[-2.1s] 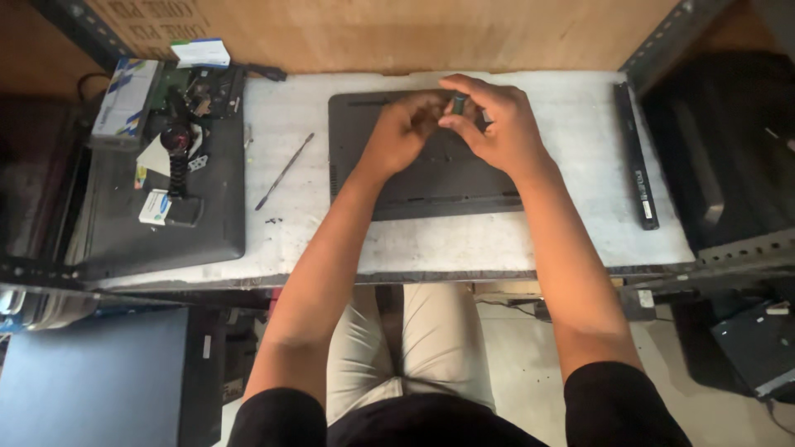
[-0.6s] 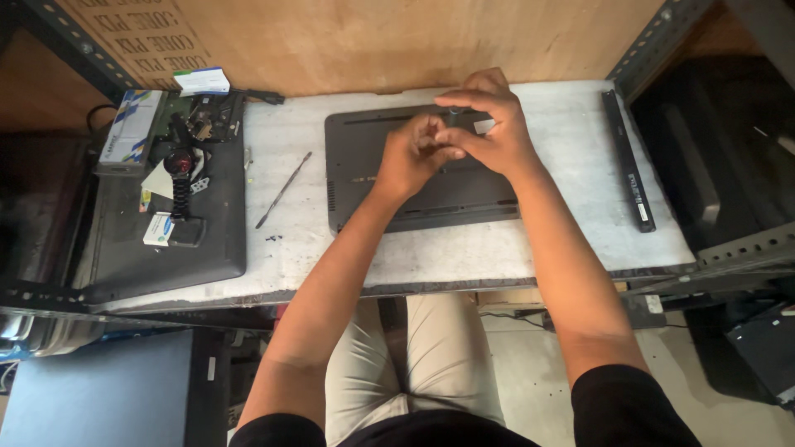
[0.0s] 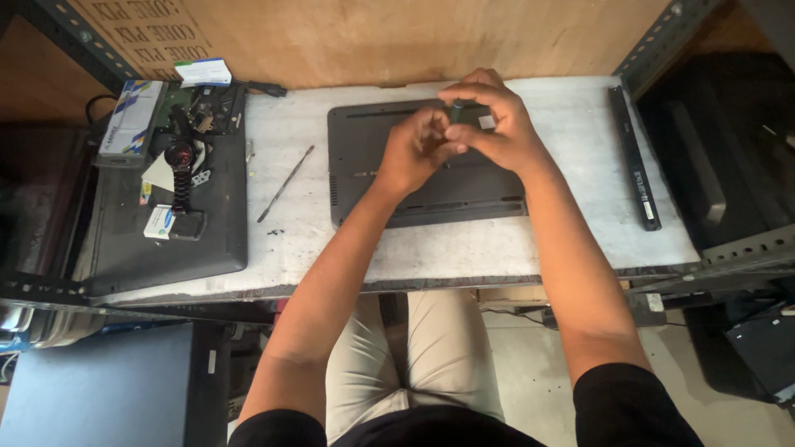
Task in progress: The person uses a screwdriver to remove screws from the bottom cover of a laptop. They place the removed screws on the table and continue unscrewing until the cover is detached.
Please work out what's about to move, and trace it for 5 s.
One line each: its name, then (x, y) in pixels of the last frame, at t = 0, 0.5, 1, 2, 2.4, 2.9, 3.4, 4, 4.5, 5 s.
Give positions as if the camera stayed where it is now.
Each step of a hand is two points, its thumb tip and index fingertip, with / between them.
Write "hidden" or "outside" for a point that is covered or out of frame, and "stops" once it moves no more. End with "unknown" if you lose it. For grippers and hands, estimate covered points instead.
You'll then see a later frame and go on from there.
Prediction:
screwdriver with black and green handle: (456, 115) (458, 106) (470, 105) (387, 120) (382, 123) (384, 120) (381, 132) (380, 129) (384, 116) (394, 121)
left hand: (460, 145)/(453, 126) (454, 149)/(446, 124) (443, 165)/(438, 158) (347, 167)/(347, 146) (382, 136)/(393, 125) (386, 140)/(390, 122) (386, 151)/(381, 136) (393, 149)/(385, 140) (394, 147)/(396, 135) (395, 151)/(400, 134)
right hand: (449, 128)/(442, 97) (452, 117)/(444, 79) (471, 99)/(481, 54) (377, 132)/(374, 92) (371, 136)/(362, 99) (377, 126)/(372, 94) (365, 140)/(361, 104) (376, 129)/(362, 96) (380, 124)/(373, 91) (378, 124)/(380, 97)

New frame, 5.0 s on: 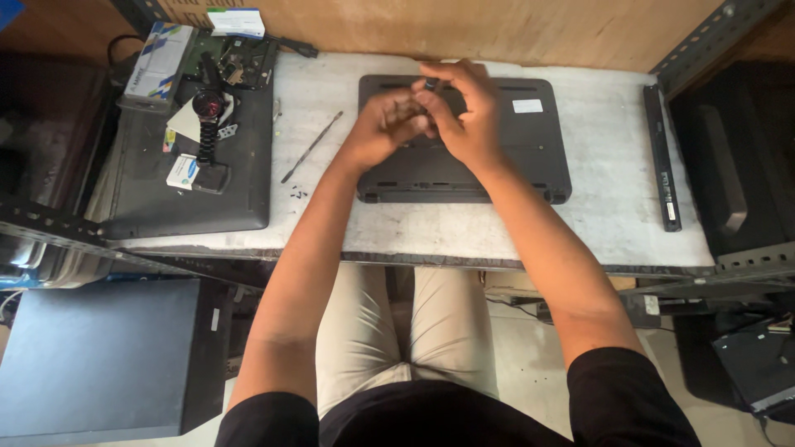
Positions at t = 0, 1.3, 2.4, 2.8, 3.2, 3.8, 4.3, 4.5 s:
screwdriver with black and green handle: (430, 94) (426, 99) (432, 95) (367, 69) (379, 75) (360, 71) (363, 69) (367, 71)
left hand: (425, 126)/(431, 109) (386, 134)/(404, 119) (307, 190)/(307, 182) (346, 68)/(363, 74) (362, 96)/(377, 95) (373, 96)/(374, 75) (377, 103)/(377, 77) (375, 109)/(380, 78)
right hand: (416, 95)/(421, 67) (420, 95)/(426, 56) (430, 86)/(447, 49) (356, 74)/(361, 30) (357, 80)/(371, 39) (353, 78)/(347, 41) (360, 79)/(350, 40) (359, 76)/(353, 42)

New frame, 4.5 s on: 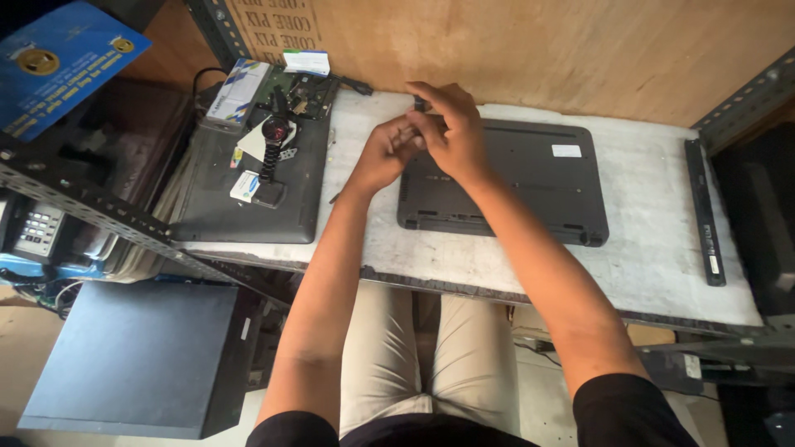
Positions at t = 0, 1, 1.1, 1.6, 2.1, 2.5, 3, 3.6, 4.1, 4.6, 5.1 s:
screwdriver with black and green handle: (419, 112) (416, 111) (415, 113) (426, 120) (481, 90) (496, 99) (516, 92) (529, 120) (534, 109) (538, 115) (534, 105)
left hand: (421, 145)/(429, 118) (420, 140)/(422, 123) (422, 139)/(418, 123) (398, 145)/(404, 132) (407, 153)/(407, 150) (402, 157)/(405, 147) (414, 167)/(415, 161) (332, 207)/(338, 204) (479, 126)/(490, 119) (518, 138)/(527, 125) (519, 131)/(521, 118)
right hand: (412, 116)/(411, 86) (413, 118)/(409, 85) (414, 121)/(410, 85) (419, 110)/(430, 68) (479, 83)/(508, 43) (494, 86)/(520, 51) (516, 78)/(545, 47) (527, 114)/(539, 88) (521, 109)/(547, 72) (525, 105)/(548, 104) (518, 105)/(538, 73)

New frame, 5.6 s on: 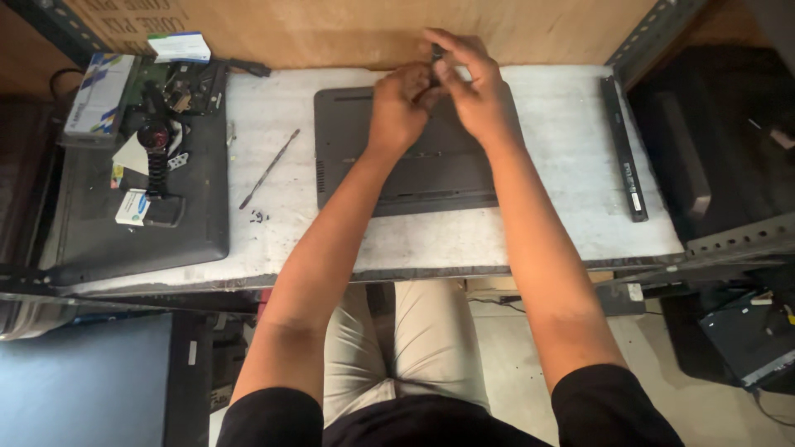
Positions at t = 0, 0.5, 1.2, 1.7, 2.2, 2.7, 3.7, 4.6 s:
right hand: (431, 68)/(430, 33) (434, 66)/(442, 22) (438, 63)/(442, 17) (429, 68)/(437, 22) (435, 59)/(441, 24) (434, 60)/(437, 25) (429, 68)/(440, 23) (437, 62)/(444, 21)

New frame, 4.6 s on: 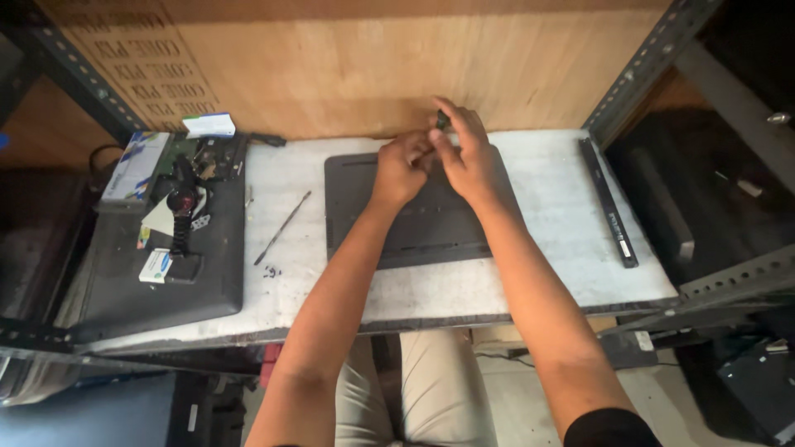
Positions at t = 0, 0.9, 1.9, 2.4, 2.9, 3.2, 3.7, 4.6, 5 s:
screwdriver with black and green handle: (440, 130) (442, 136) (433, 139) (433, 143) (459, 131) (461, 130) (443, 132) (439, 140) (437, 138)
left hand: (432, 155)/(430, 139) (430, 164)/(439, 143) (429, 163)/(434, 145) (425, 166)/(431, 141) (407, 169)/(417, 153) (420, 186)/(423, 168) (401, 174)/(416, 158) (400, 171)/(418, 156) (433, 163)/(431, 152)
right hand: (433, 134)/(438, 102) (433, 134)/(438, 105) (429, 136)/(431, 105) (420, 144)/(432, 107) (448, 125)/(472, 89) (452, 122)/(477, 86) (435, 138)/(442, 98) (427, 148)/(434, 113) (426, 142)/(431, 113)

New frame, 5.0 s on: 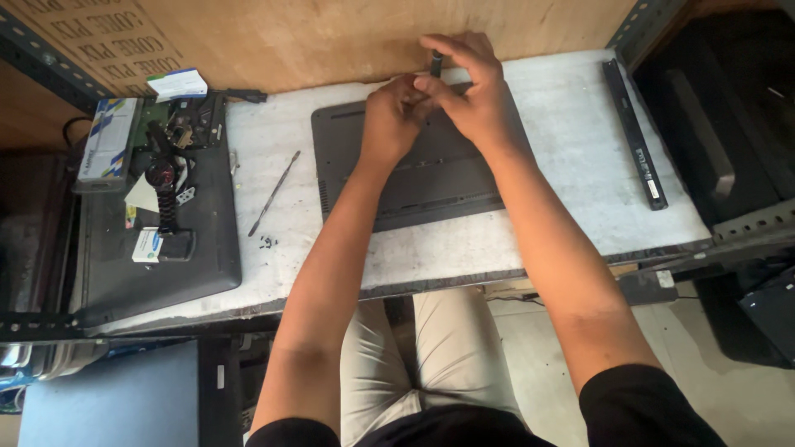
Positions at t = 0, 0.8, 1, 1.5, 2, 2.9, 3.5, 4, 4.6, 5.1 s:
screwdriver with black and green handle: (435, 72) (443, 67) (439, 68) (434, 76) (427, 73) (434, 73) (440, 71) (453, 66) (454, 68) (437, 110)
left hand: (433, 102)/(430, 89) (404, 97)/(409, 66) (402, 99)/(412, 68) (401, 100)/(410, 70) (415, 103)/(426, 81) (435, 100)/(432, 81) (410, 93)/(415, 64) (424, 123)/(426, 108) (300, 200)/(299, 198) (404, 136)/(403, 116)
right hand: (421, 78)/(425, 41) (432, 69)/(438, 20) (427, 76)/(434, 26) (425, 83)/(426, 38) (415, 82)/(412, 41) (425, 77)/(423, 35) (431, 71)/(436, 23) (447, 52)/(462, 5) (448, 54)/(458, 18) (424, 107)/(419, 72)

